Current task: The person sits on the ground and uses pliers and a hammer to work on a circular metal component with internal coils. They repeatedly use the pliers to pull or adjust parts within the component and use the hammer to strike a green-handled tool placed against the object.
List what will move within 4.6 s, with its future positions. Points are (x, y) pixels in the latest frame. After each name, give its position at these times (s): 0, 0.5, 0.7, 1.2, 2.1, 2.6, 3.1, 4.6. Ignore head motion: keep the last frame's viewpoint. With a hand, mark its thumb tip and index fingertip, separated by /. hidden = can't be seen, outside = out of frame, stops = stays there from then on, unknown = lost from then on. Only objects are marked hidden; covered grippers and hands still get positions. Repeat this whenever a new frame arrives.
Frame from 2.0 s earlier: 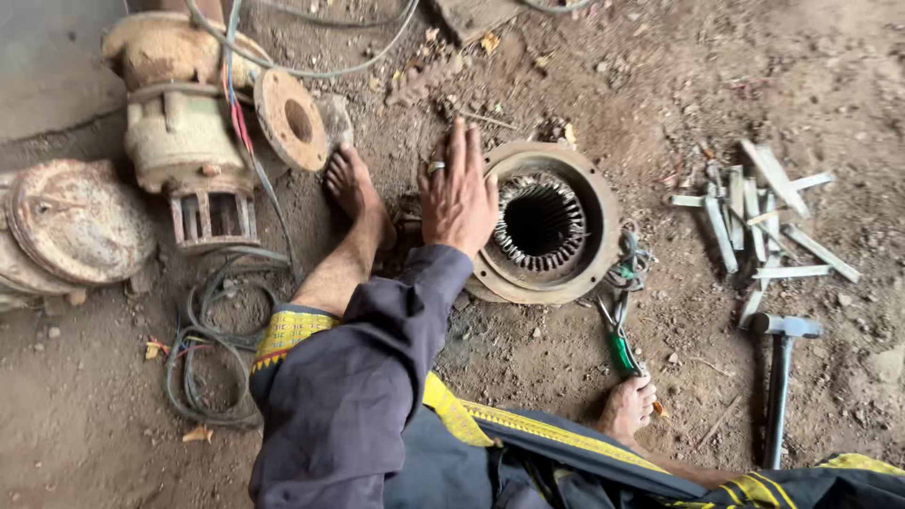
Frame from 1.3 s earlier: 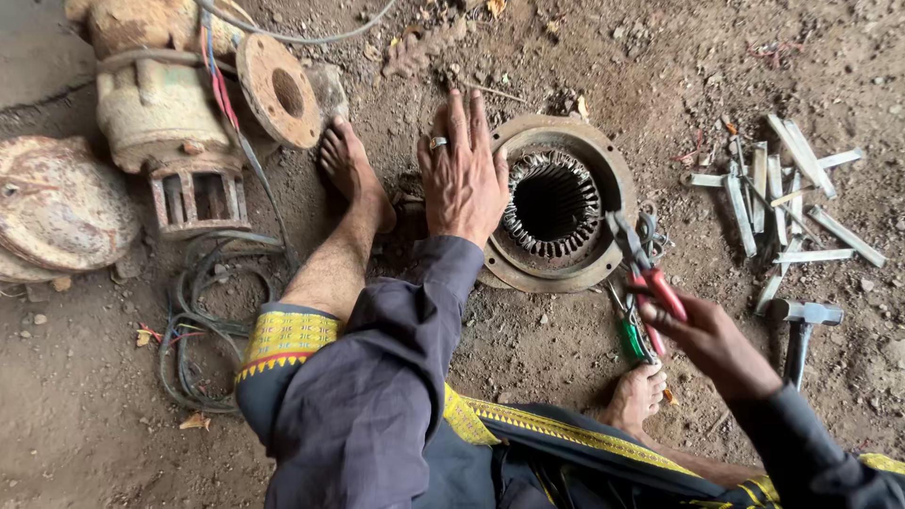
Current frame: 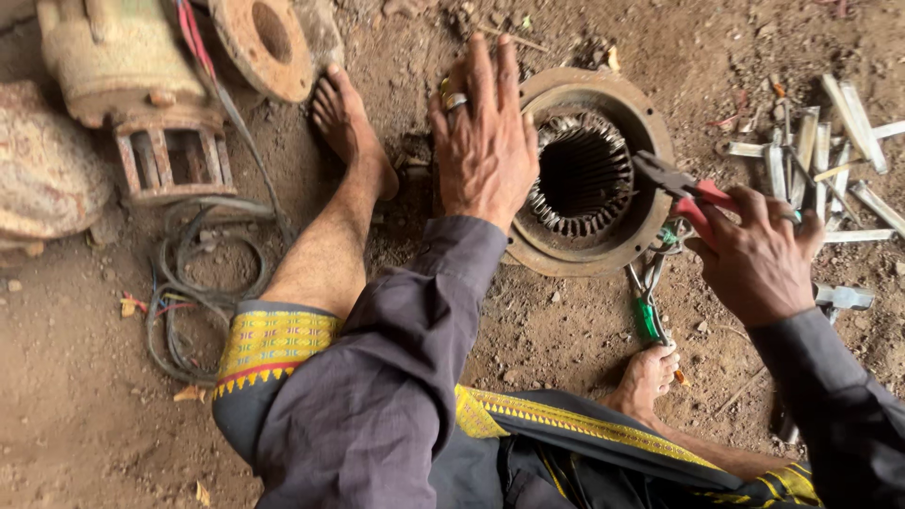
red-handled pliers: (690, 195) (686, 154) (685, 154) (674, 178) (665, 185) (657, 188) (645, 183) (648, 343)
left hand: (527, 109)/(496, 37) (521, 114)/(494, 38) (524, 110)/(494, 36) (528, 108)/(498, 35) (524, 111)/(495, 37) (524, 111)/(493, 38) (516, 110)/(486, 34) (499, 106)/(471, 37)
right hand: (685, 232)/(694, 199) (722, 180)/(715, 145) (744, 177)/(704, 134) (693, 215)/(681, 182) (682, 226)/(673, 191) (663, 230)/(663, 190) (649, 220)/(661, 184) (660, 382)/(642, 359)

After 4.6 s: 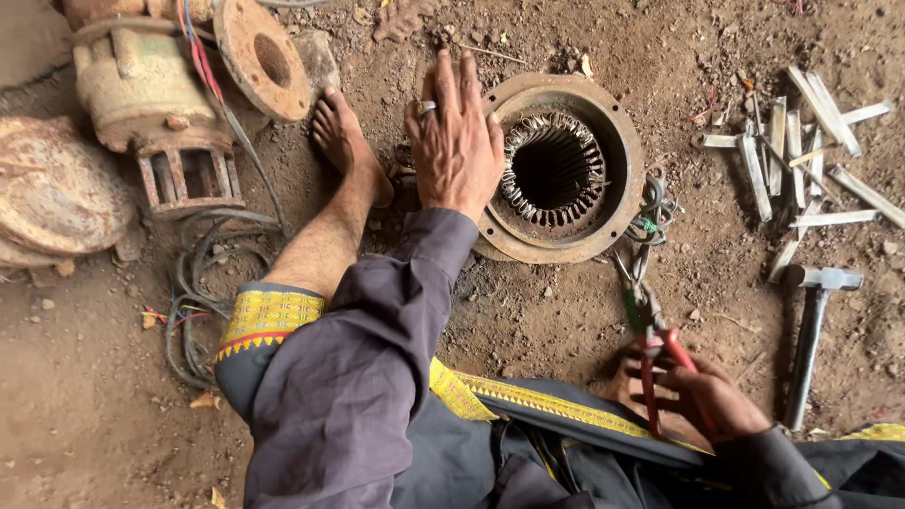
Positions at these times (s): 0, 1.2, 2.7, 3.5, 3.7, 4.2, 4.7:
red-handled pliers: (658, 336) (616, 147) (615, 119) (621, 122) (669, 124) (795, 318) (705, 298)
left hand: (490, 113)/(459, 53) (497, 122)/(463, 65) (511, 116)/(478, 59) (510, 114)/(479, 65) (506, 111)/(474, 63) (484, 105)/(448, 57) (483, 111)/(444, 64)
right hand: (670, 374)/(653, 353) (661, 179)/(615, 144) (661, 128)/(643, 88) (670, 107)/(628, 83) (736, 146)/(705, 107) (766, 338)/(770, 337) (693, 334)/(714, 297)

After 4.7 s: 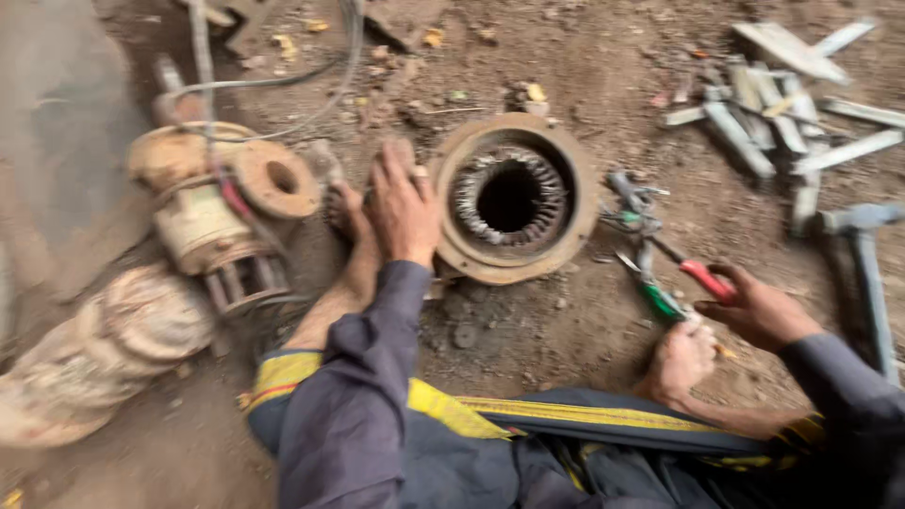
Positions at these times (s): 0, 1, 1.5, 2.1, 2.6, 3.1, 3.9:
red-handled pliers: (696, 270) (722, 297) stops
green-handled screwdriver: (655, 296) (655, 296) (656, 337) (572, 217) (509, 150) (518, 150) (498, 152)
left hand: (423, 166)/(381, 139) (432, 163)/(389, 136) (443, 160)/(400, 133) (449, 162)/(400, 132) (452, 156)/(404, 129) (455, 155)/(408, 128) (482, 147)/(472, 100)
right hand: (699, 309)/(715, 266) (688, 295)/(700, 290) (684, 340)/(691, 307) (650, 219)/(653, 209) (595, 118)/(584, 103) (592, 119)/(589, 102) (562, 119)/(548, 107)

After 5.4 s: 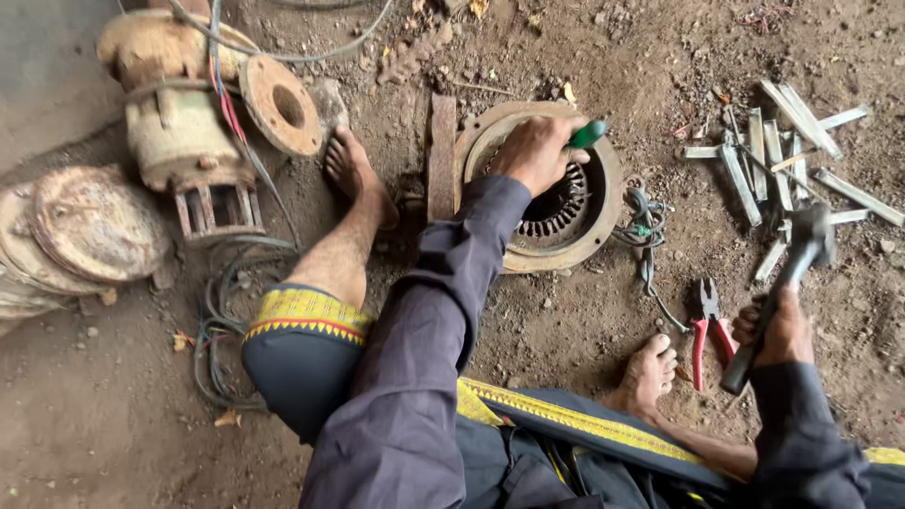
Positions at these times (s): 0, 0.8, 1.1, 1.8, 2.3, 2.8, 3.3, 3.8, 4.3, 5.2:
steel hammer with dark handle: (785, 283) (670, 186) (681, 184) (690, 171) (672, 180) (658, 184) (646, 183) (659, 176) (655, 176) (660, 170)
green-handled screwdriver: (583, 136) (596, 138) (608, 134) (615, 134) (612, 139) (607, 138) stops
left hand: (584, 149)/(585, 130) (582, 145)/(593, 132) (592, 138)/(599, 139) (603, 147)/(598, 143) (599, 144)/(604, 140) (600, 144)/(607, 135) (593, 138)/(597, 135) (601, 142)/(596, 141) (592, 147)/(597, 142) (601, 150)/(598, 140)
right hand: (786, 276)/(756, 297) (673, 229)/(668, 233) (682, 219)/(673, 231) (691, 211)/(690, 227) (676, 215)/(675, 227) (669, 222)/(666, 229) (658, 218)/(658, 224) (661, 215)/(663, 224) stops

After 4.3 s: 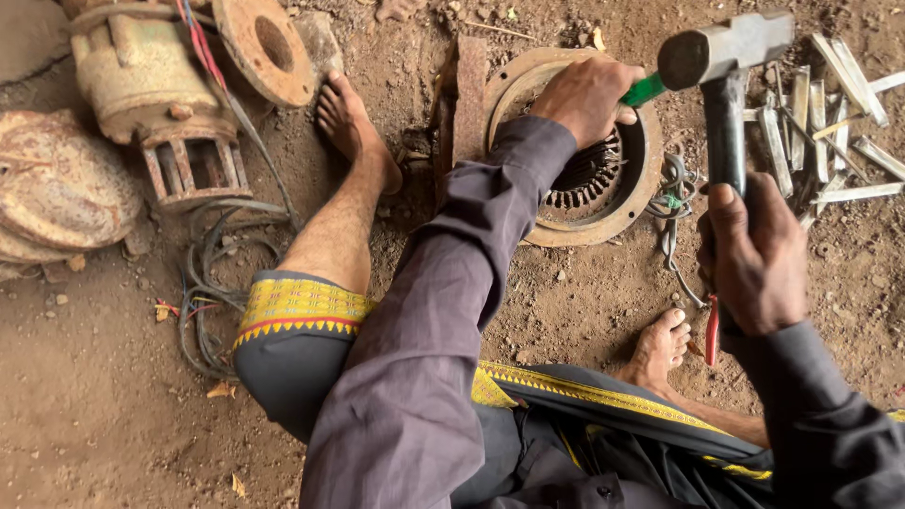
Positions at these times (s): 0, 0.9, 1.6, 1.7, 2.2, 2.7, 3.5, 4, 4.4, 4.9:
steel hammer with dark handle: (725, 143) (732, 135) (730, 137) (706, 146) (725, 134) (727, 141) (778, 329) (762, 331) (764, 328) (752, 329)
green-handled screwdriver: (636, 93) (639, 92) (635, 94) (628, 99) (640, 91) (637, 88) (540, 63) (570, 129) (566, 130) (575, 140)
left hand: (623, 104)/(629, 98) (635, 109)/(632, 96) (630, 114)/(619, 103) (622, 114)/(627, 97) (628, 101)/(620, 106) (623, 99)/(621, 101) (564, 48)/(552, 14) (562, 143)/(575, 119) (569, 136)/(578, 117) (573, 145)/(585, 121)
right hand: (723, 185)/(713, 201) (729, 186)/(718, 200) (730, 178)/(718, 193) (720, 185)/(706, 201) (724, 175)/(714, 185) (728, 185)/(711, 197) (784, 357)/(761, 358) (774, 362)/(753, 364) (773, 356)/(754, 363) (761, 359)/(741, 362)

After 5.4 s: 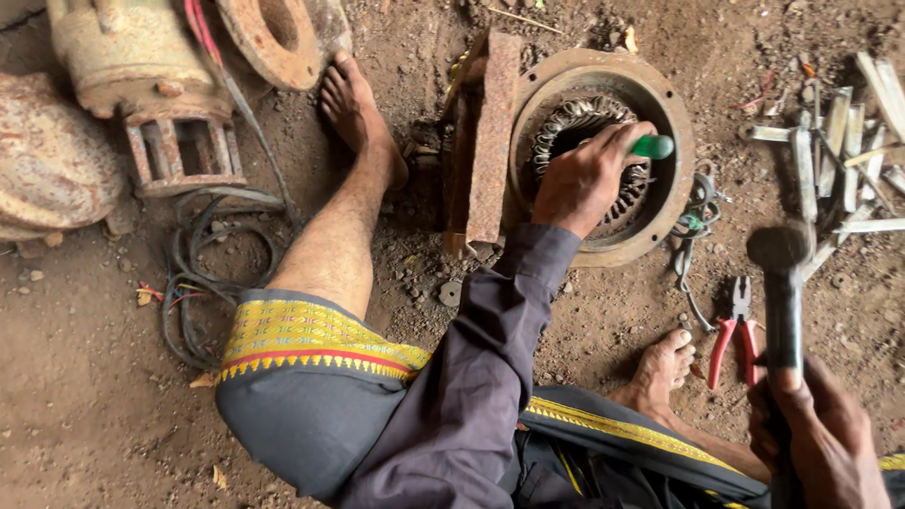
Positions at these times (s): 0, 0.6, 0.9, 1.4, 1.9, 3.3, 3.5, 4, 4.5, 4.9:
red-handled pliers: (737, 327) (737, 327) (737, 327) (737, 327) (781, 336) (588, 125) (586, 122) (612, 124) (593, 121) (617, 118)
steel hammer with dark handle: (785, 334) (706, 220) (712, 218) (816, 300) (800, 336) stops
green-handled screwdriver: (642, 147) (587, 142) (550, 138) (460, 129) (458, 105) (516, 111) (517, 111) (506, 113) (482, 113) (483, 113)
left hand: (632, 149)/(648, 117) (627, 147)/(635, 117) (621, 152)/(640, 125) (487, 138)/(475, 118) (501, 114)/(449, 118) (342, 56)/(325, 77) (345, 64)/(329, 83) (397, 83)/(376, 96) (512, 108)/(470, 113) (512, 111)/(476, 122)
right hand: (787, 372)/(759, 370) (713, 266)/(724, 266) (718, 270)/(715, 272) (805, 311)/(806, 325) (707, 331)/(772, 318) (812, 138)/(782, 115) (798, 126)/(787, 101) (786, 120)/(789, 81) (795, 130)/(788, 90) (811, 125)/(796, 101)

